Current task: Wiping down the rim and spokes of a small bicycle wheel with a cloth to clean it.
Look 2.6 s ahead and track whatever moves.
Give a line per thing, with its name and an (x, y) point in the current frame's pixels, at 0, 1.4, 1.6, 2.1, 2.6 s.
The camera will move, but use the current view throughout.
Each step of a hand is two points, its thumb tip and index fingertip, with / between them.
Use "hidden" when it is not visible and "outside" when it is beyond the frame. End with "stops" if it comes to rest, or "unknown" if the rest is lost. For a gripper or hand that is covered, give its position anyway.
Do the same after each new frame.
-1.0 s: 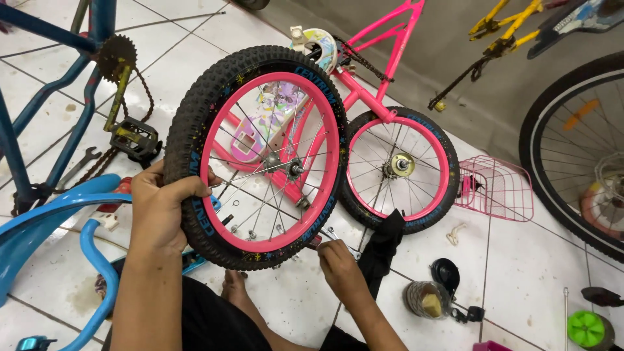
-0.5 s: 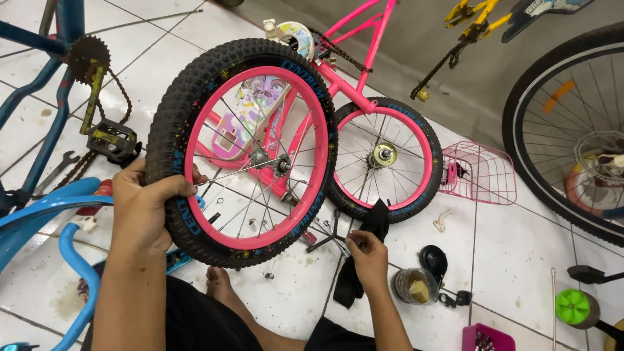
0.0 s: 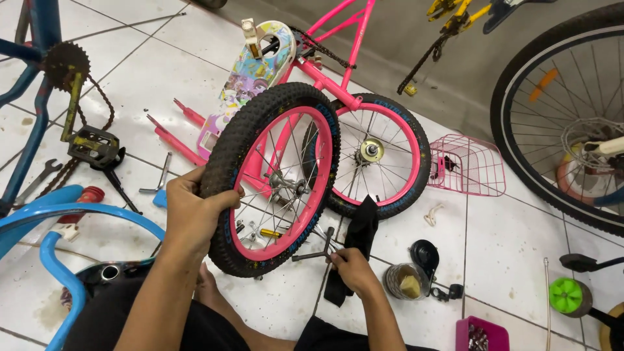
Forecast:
small bicycle wheel with pink rim: (273, 180) (286, 203) stops
Y-shaped socket wrench: (328, 253) (361, 233) (356, 233) (351, 226) (360, 225)
left hand: (232, 202)/(234, 177) (250, 202)/(249, 191) (253, 203)/(252, 189) (251, 205)/(250, 195) (252, 205)/(252, 195)
right hand: (334, 256)/(327, 263) (355, 232)/(348, 237) (347, 233)/(343, 235) (342, 223)/(339, 225) (348, 221)/(340, 230)

